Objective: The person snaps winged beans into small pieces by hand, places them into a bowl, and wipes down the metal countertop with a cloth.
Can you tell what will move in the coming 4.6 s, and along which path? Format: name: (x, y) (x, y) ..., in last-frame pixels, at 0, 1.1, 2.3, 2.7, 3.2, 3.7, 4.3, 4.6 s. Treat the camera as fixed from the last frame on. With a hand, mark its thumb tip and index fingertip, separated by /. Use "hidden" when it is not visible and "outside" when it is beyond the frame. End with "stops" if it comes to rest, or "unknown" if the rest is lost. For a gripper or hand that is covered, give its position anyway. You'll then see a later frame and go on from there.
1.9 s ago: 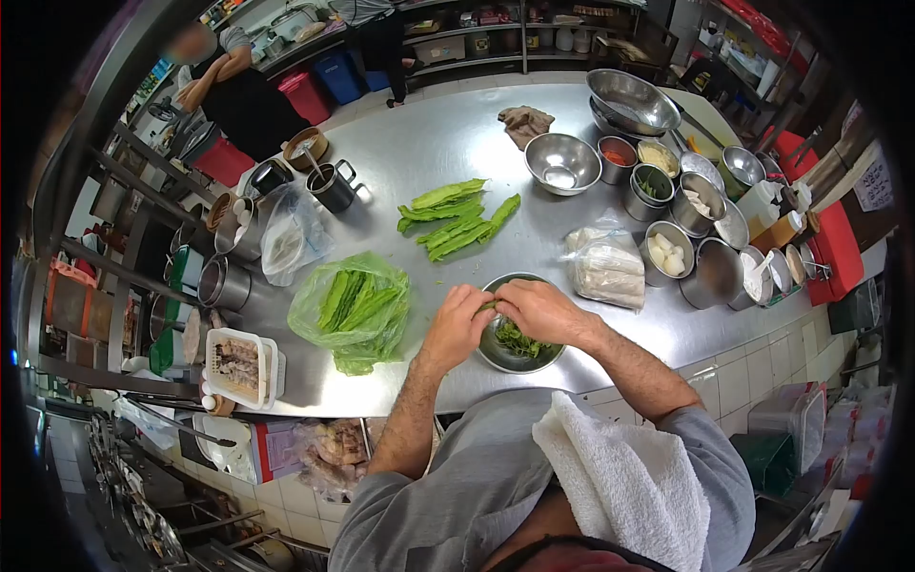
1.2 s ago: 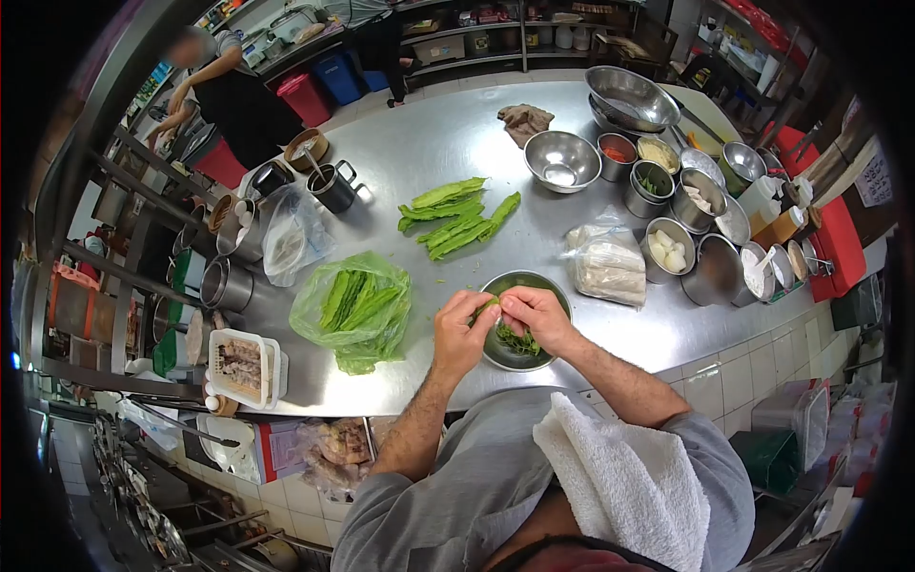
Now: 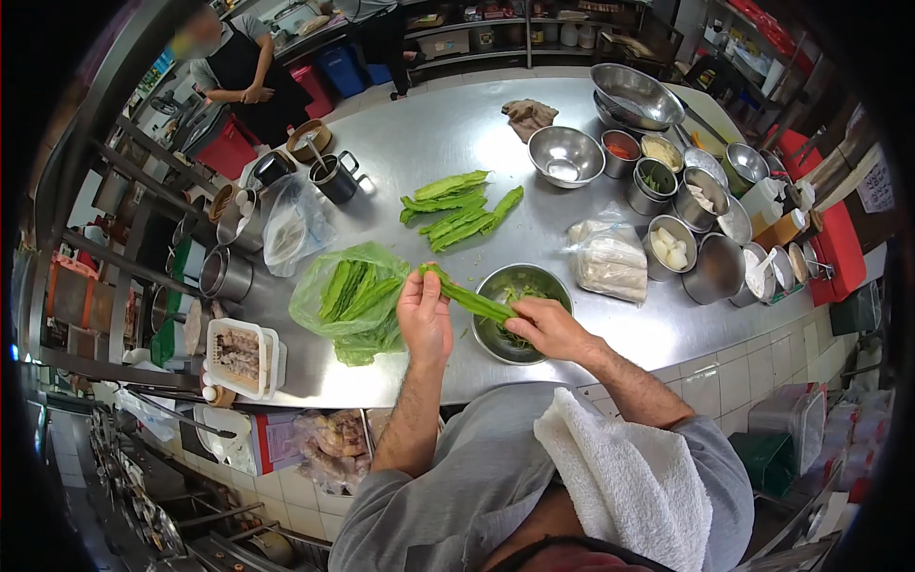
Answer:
green winged bean: (469, 296) (473, 312) (372, 291) hidden hidden hidden hidden hidden
green winged bean: (462, 233) (462, 233) (462, 233) (462, 233) (469, 239) (471, 245) (458, 294) (480, 298)
left hand: (427, 276)/(429, 269) (515, 314)/(514, 303) (397, 311)/(391, 303) (379, 293)/(376, 289) (429, 317)/(418, 297) (457, 324)/(452, 304) (440, 278)/(438, 261) (455, 285)/(449, 272)
right hand: (509, 325)/(515, 319) (524, 311)/(521, 311) (532, 289)/(528, 282) (518, 277)/(496, 276) (514, 247)/(497, 234) (492, 245)/(485, 237) (481, 311)/(468, 314) (517, 315)/(513, 318)

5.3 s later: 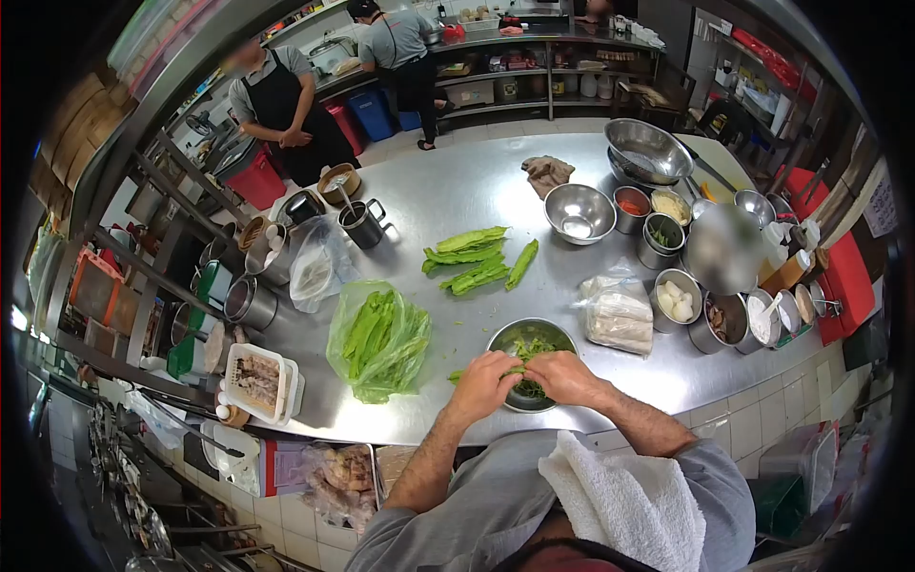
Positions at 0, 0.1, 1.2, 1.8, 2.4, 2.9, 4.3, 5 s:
green winged bean: (488, 372) (487, 375) (477, 336) (490, 369) (381, 311) hidden hidden hidden
green winged bean: (473, 272) (473, 272) (473, 272) (473, 272) (473, 272) (473, 272) (511, 344) (457, 321)
left hand: (518, 379)/(519, 364) (519, 377)/(518, 365) (446, 319)/(446, 303) (518, 379)/(521, 366) (388, 308)/(378, 294) (460, 300)/(452, 282) (521, 351)/(520, 335) (435, 304)/(439, 299)
right hand: (528, 376)/(532, 373) (527, 374)/(530, 372) (507, 364)/(517, 365) (528, 377)/(532, 378) (519, 389)/(521, 386) (540, 381)/(537, 375) (530, 343)/(535, 343) (545, 372)/(548, 376)

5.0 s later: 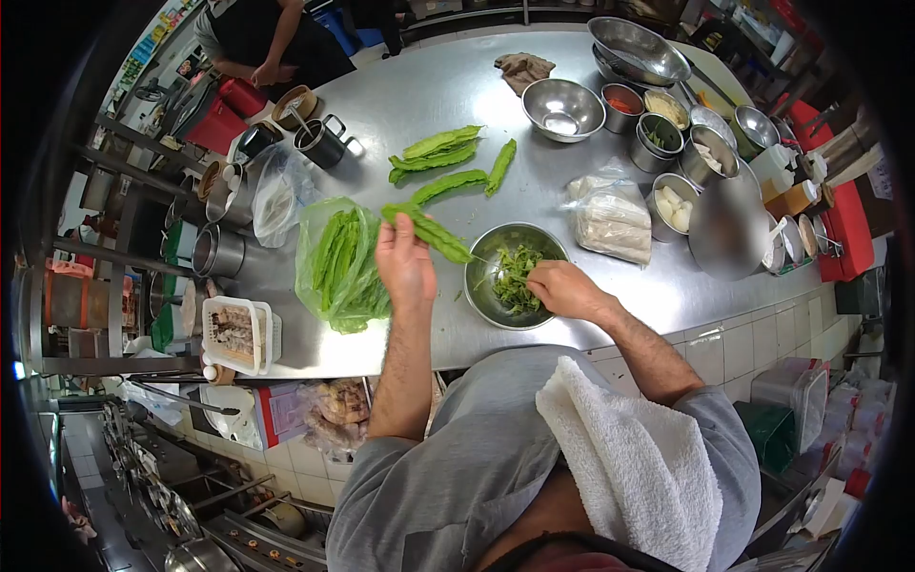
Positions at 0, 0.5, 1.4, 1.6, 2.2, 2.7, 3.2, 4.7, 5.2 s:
green winged bean: (429, 233) (435, 230) (486, 284) (494, 276) (293, 221) hidden hidden hidden hidden
green winged bean: (449, 183) (449, 183) (449, 183) (449, 183) (449, 183) (457, 179) (455, 196) (485, 255) (485, 270)
left hand: (398, 217)/(404, 210) (399, 219)/(406, 211) (511, 293)/(516, 274) (507, 280)/(507, 264) (295, 222)/(280, 216) (455, 192)/(452, 170) (467, 202)/(460, 188) (496, 259)/(498, 246) (503, 272)/(505, 260)
right hand: (533, 285)/(538, 288) (496, 271)/(502, 251) (524, 293)/(532, 294) (518, 276)/(519, 288) (539, 279)/(540, 276) (525, 298)/(524, 283) (530, 285)/(528, 271) (507, 261)/(514, 262) (504, 256)/(513, 279)

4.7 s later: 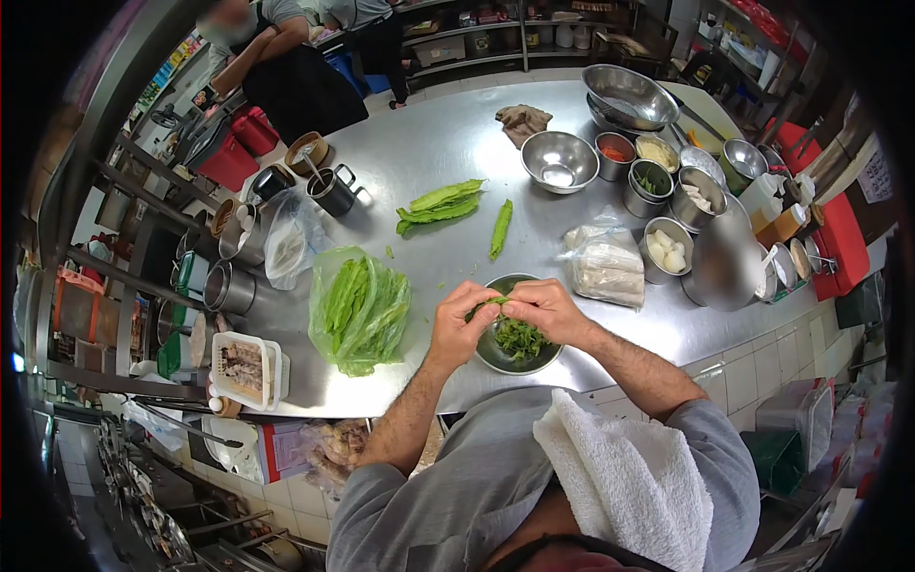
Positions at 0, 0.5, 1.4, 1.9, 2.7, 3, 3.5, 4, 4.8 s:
green winged bean: (486, 305) (486, 318) (470, 309) (466, 306) (457, 316) (451, 317) (451, 317) (282, 293) hidden
left hand: (497, 309)/(498, 297) (502, 321)/(504, 309) (485, 304)/(481, 294) (432, 286)/(427, 279) (496, 332)/(500, 318) (495, 332)/(494, 320) (503, 322)/(503, 314) (253, 295)/(252, 286) (334, 321)/(292, 305)
right hand: (506, 310)/(513, 311) (503, 306)/(511, 326) (505, 303)/(513, 311) (501, 329)/(512, 324) (513, 332)/(508, 326) (510, 331)/(517, 327) (515, 314)/(515, 320) (526, 320)/(530, 320) (374, 275)/(379, 245)

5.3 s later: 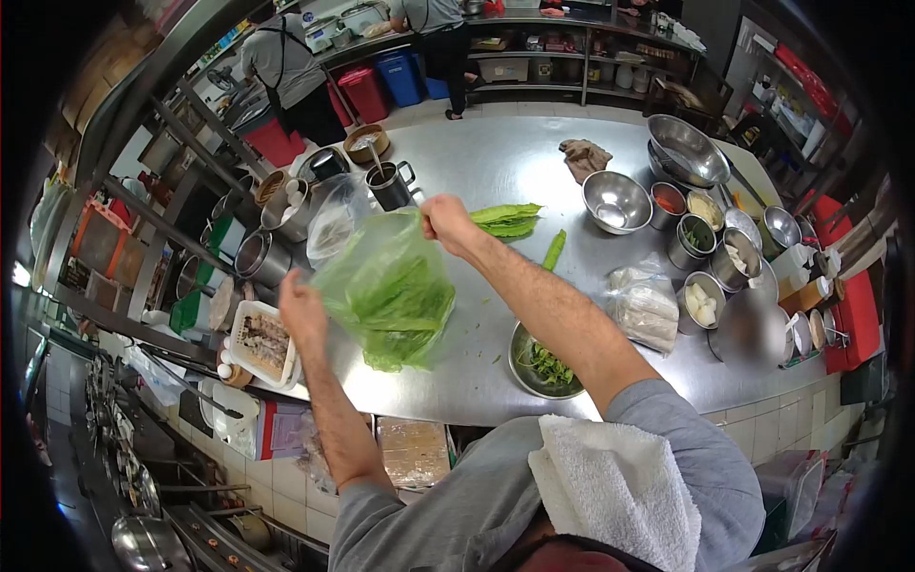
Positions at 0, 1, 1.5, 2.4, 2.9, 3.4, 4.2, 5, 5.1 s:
green plastic bag of beans: (389, 290) (415, 298) stops
green winged bean: (553, 252) (553, 252) (553, 252) (562, 256) (535, 267) (530, 323) (523, 339) (481, 290) (485, 286)
left hand: (316, 293)/(303, 271) (406, 291)/(389, 273) (429, 283)/(417, 267) (523, 332)/(522, 315) (538, 282)/(535, 255) (536, 329)/(536, 316) (545, 334)/(547, 325) (451, 267)/(451, 260) (445, 269)/(443, 261)
right hand: (418, 212)/(416, 217) (369, 429)/(337, 399) (370, 437)/(350, 417) (555, 276)/(544, 262) (539, 265)/(533, 265) (551, 329)/(549, 322) (554, 331)/(559, 332) (560, 361)/(564, 361) (560, 363)/(568, 357)

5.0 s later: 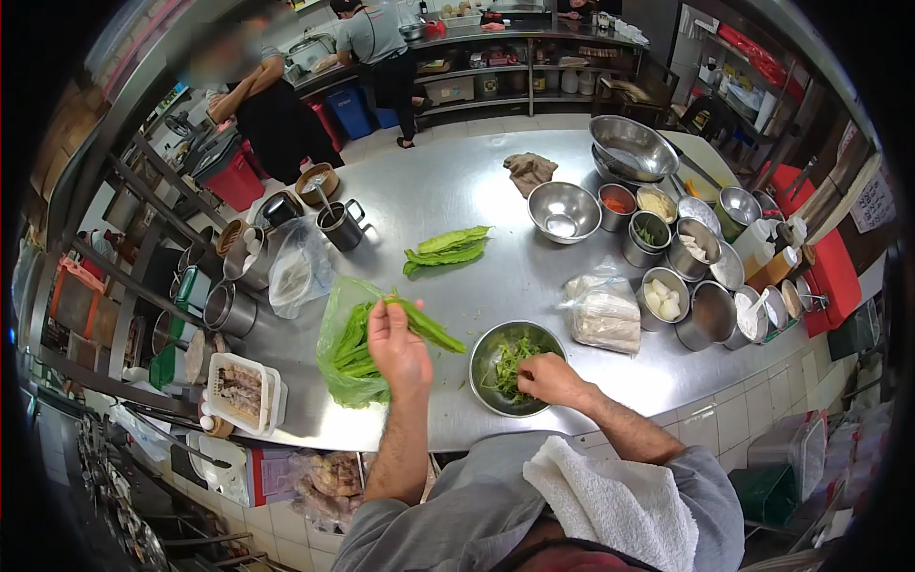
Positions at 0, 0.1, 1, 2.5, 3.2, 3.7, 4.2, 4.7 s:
green winged bean: (425, 325) (428, 320) (482, 366) (363, 318) hidden hidden hidden hidden
green winged bean: (448, 256) (448, 256) (448, 256) (448, 256) (447, 261) (479, 261) (481, 314) (474, 364)
left hand: (393, 306)/(393, 299) (388, 309)/(386, 301) (512, 379)/(519, 360) (398, 341)/(383, 317) (385, 368)/(373, 350) (464, 319)/(454, 300) (479, 322)/(479, 317) (499, 364)/(498, 347)
right hand: (521, 380)/(526, 379) (521, 382)/(529, 374) (522, 380)/(534, 375) (473, 337)/(469, 324) (476, 274)/(470, 257) (495, 275)/(485, 281) (493, 330)/(490, 290) (511, 360)/(513, 350)

